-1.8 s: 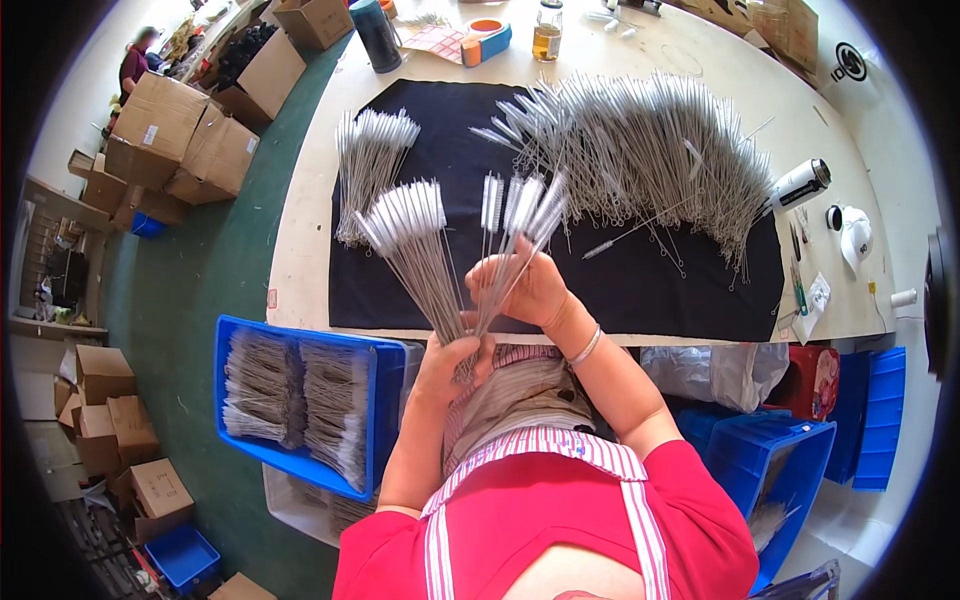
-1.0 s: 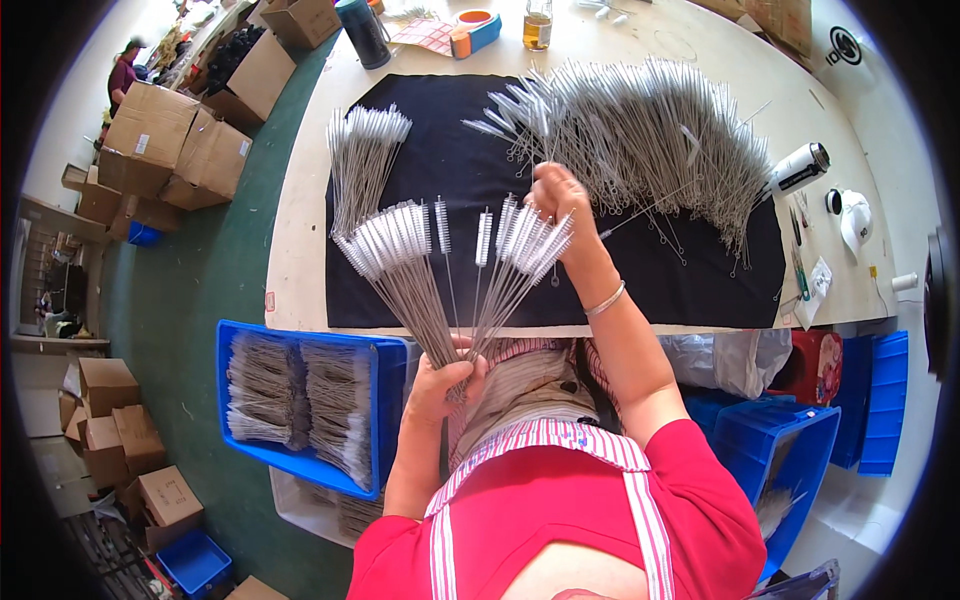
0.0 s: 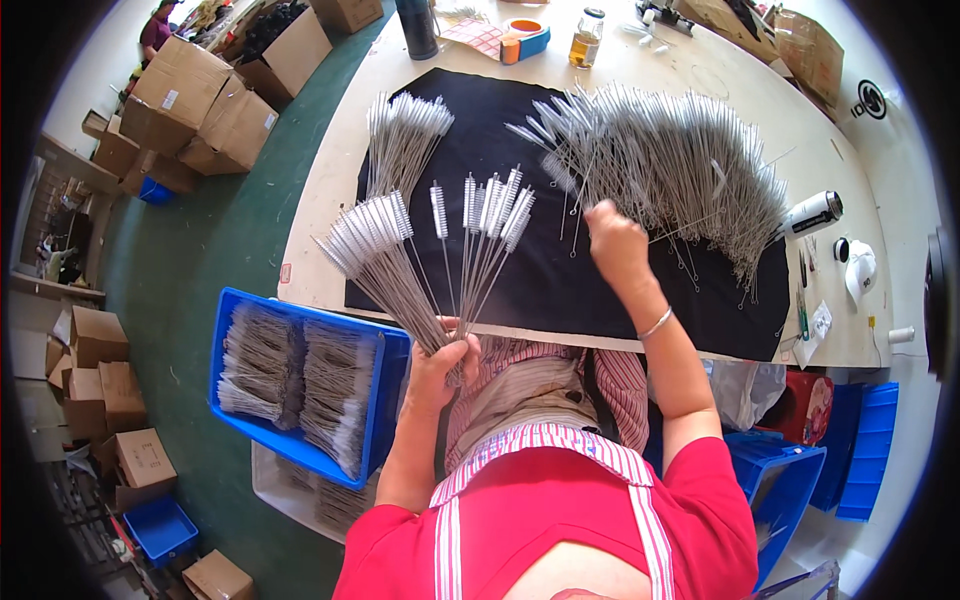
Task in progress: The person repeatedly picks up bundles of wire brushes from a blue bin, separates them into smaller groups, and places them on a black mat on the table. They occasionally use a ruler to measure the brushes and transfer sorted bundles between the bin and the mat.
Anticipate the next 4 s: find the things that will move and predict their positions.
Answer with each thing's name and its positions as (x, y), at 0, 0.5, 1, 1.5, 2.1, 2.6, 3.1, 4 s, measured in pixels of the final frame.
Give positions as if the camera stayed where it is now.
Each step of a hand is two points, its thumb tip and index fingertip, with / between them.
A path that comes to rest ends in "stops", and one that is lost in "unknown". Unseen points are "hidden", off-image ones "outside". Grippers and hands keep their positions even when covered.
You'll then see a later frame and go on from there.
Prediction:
bundle of white-bristled wire brushes: (425, 273) (453, 251) (479, 250) (476, 250) (474, 251) (474, 256) (474, 257) (464, 251)
left hand: (463, 345)/(459, 318) (496, 325)/(494, 302) (491, 307)/(500, 293) (504, 309)/(508, 300) (508, 323)/(488, 296) (501, 333)/(481, 307) (505, 330)/(485, 307) (502, 321)/(484, 301)
right hand: (592, 211)/(605, 219) (524, 293)/(534, 246) (493, 266)/(489, 261) (510, 257)/(513, 264) (515, 257)/(517, 253) (534, 240)/(538, 236) (553, 223)/(552, 228) (494, 235)/(498, 232)

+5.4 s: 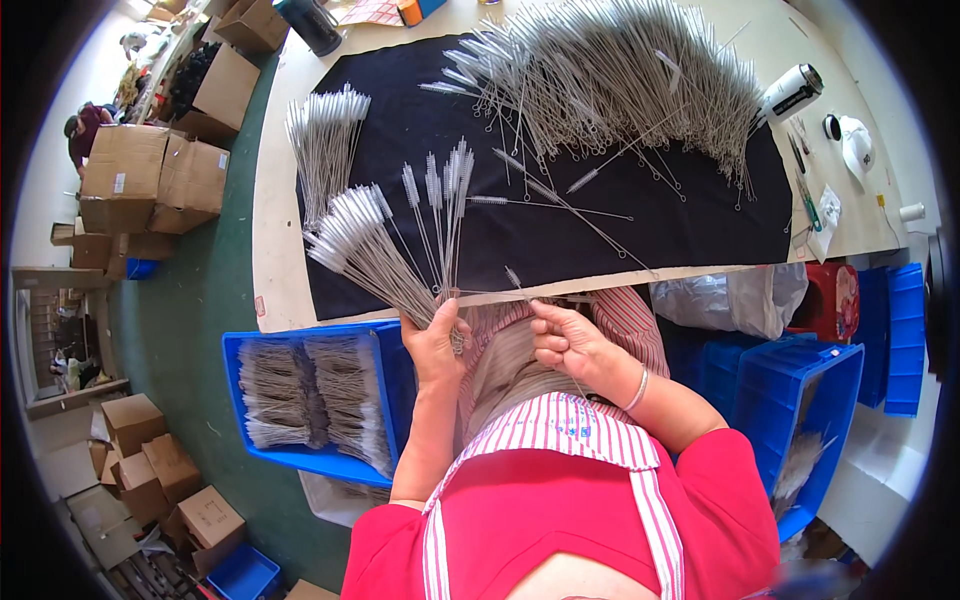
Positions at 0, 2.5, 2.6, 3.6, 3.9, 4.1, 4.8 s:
bundle of white-bristled wire brushes: (396, 262) (425, 236) (424, 237) (404, 243) stops
left hand: (452, 300)/(431, 292) (471, 305)/(464, 279) (468, 305)/(460, 277) (449, 309)/(440, 275) (458, 304)/(441, 272) (463, 300)/(436, 274) (470, 301)/(428, 280)
right hand: (536, 299)/(542, 311) (442, 236)/(440, 235) (441, 235)/(439, 235) (416, 239)/(421, 237) (421, 234)/(428, 233) (422, 232)/(426, 231) (430, 227)/(427, 230)

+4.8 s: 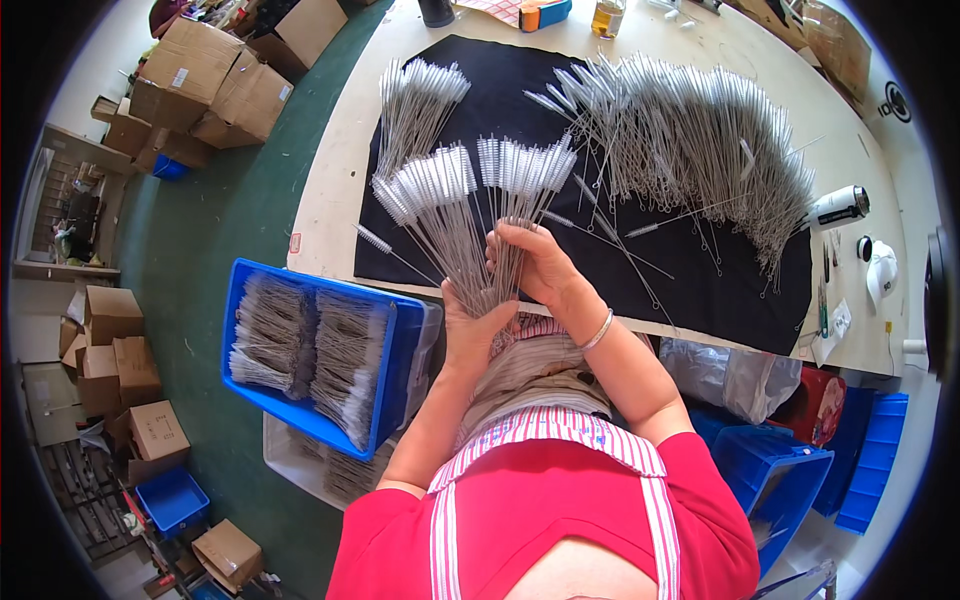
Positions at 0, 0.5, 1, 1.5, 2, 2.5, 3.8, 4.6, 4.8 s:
bundle of white-bristled wire brushes: (475, 228) (497, 221) (500, 220) (483, 189) (471, 228) (468, 211) (489, 205) (480, 211) (479, 209)
left hand: (514, 305)/(480, 274) (531, 306)/(489, 271) (536, 308)/(503, 273) (527, 298)/(493, 270) (525, 303)/(494, 271) (510, 292)/(477, 269) (526, 294)/(516, 268) (501, 281)/(489, 264) (506, 283)/(489, 260)
right hand: (504, 226)/(497, 227) (510, 228)/(509, 223) (514, 222)/(510, 214) (464, 243)/(451, 230) (450, 204)/(472, 193) (488, 260)/(570, 188) (533, 213)/(523, 211) (523, 211)/(514, 205) (507, 230)/(509, 206)

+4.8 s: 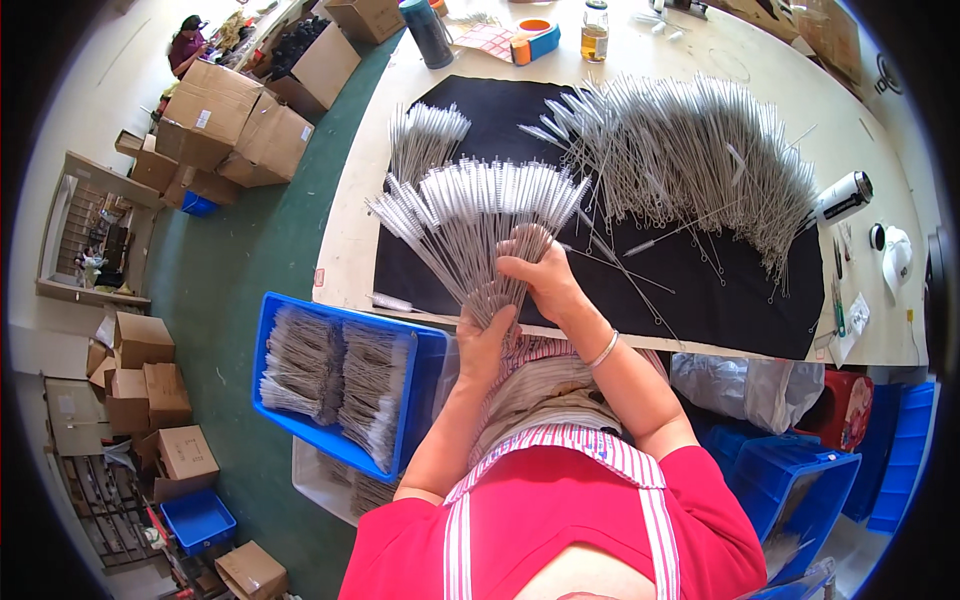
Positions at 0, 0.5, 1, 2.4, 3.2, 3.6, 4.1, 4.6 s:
bundle of white-bristled wire brushes: (480, 240) (484, 244) (517, 282) (501, 218) (520, 229) (514, 229) (509, 228) (473, 207)
small bundle of white-bristled wire brushes: (423, 142) (423, 142) (423, 142) (423, 142) (436, 138) (427, 139) (383, 169) (418, 219)
left hand: (509, 307)/(494, 287) (515, 313)/(497, 286) (583, 372)/(588, 358) (435, 200)/(356, 184) (436, 183)/(403, 164) (435, 157)/(413, 153) (396, 174)/(403, 172) (442, 266)/(439, 237)
right hand: (504, 258)/(506, 236) (524, 249)/(515, 235) (535, 306)/(505, 274) (478, 229)/(484, 223) (492, 237)/(497, 239) (504, 224)/(509, 229) (493, 235)/(497, 235) (451, 218)/(463, 219)

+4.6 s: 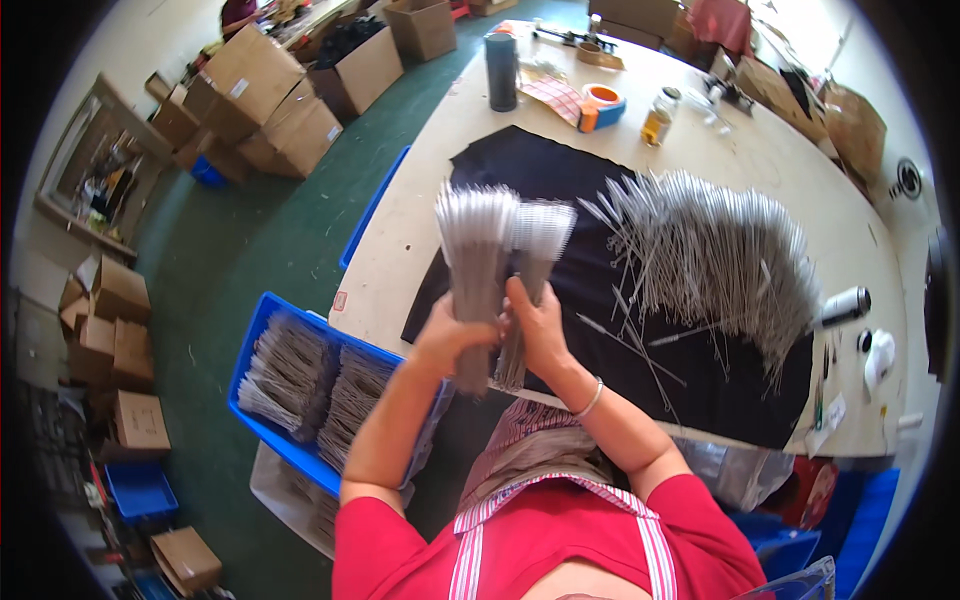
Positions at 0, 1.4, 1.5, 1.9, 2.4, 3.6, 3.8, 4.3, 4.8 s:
bundle of white-bristled wire brushes: (531, 277) (519, 304) (498, 281) (488, 299) (489, 310) (349, 392) (353, 370) hidden hidden
small bundle of white-bristled wire brushes: (475, 277) (507, 283) (493, 274) (480, 303) (486, 311) (344, 390) (350, 370) hidden hidden
left hand: (491, 331)/(490, 299) (521, 249)/(548, 245) (509, 233)/(535, 229) (491, 229)/(519, 217) (490, 256)/(531, 244) (374, 385)/(351, 403) (385, 371)/(351, 389) (383, 387)/(359, 385) (361, 370)/(345, 373)
right hand: (509, 285)/(515, 284) (503, 351)/(551, 282) (474, 317)/(516, 250) (485, 226)/(512, 217) (504, 262)/(513, 254) (495, 462)/(479, 433) (494, 474)/(483, 451) (467, 475)/(464, 457) (533, 436)/(542, 423)

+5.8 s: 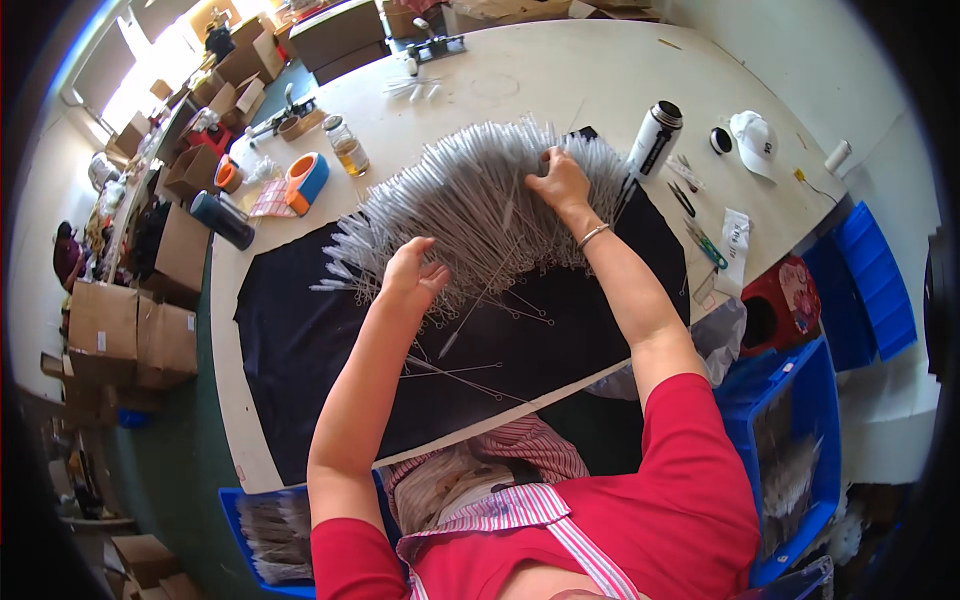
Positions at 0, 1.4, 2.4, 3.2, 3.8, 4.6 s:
thick bundle of white-bristled wire brushes: hidden (479, 230) (351, 308) (319, 362) (303, 379) (285, 391)
left hand: (434, 238)/(430, 250) (477, 205)/(469, 200) (381, 267)/(375, 271) (327, 402)/(290, 393) (324, 358)/(291, 351) (285, 371)/(269, 370)
right hand: (533, 175)/(549, 158) (486, 221)/(479, 204) (476, 231)/(475, 228) (373, 391)/(380, 387) (231, 418)/(178, 364) (216, 347)/(221, 336)

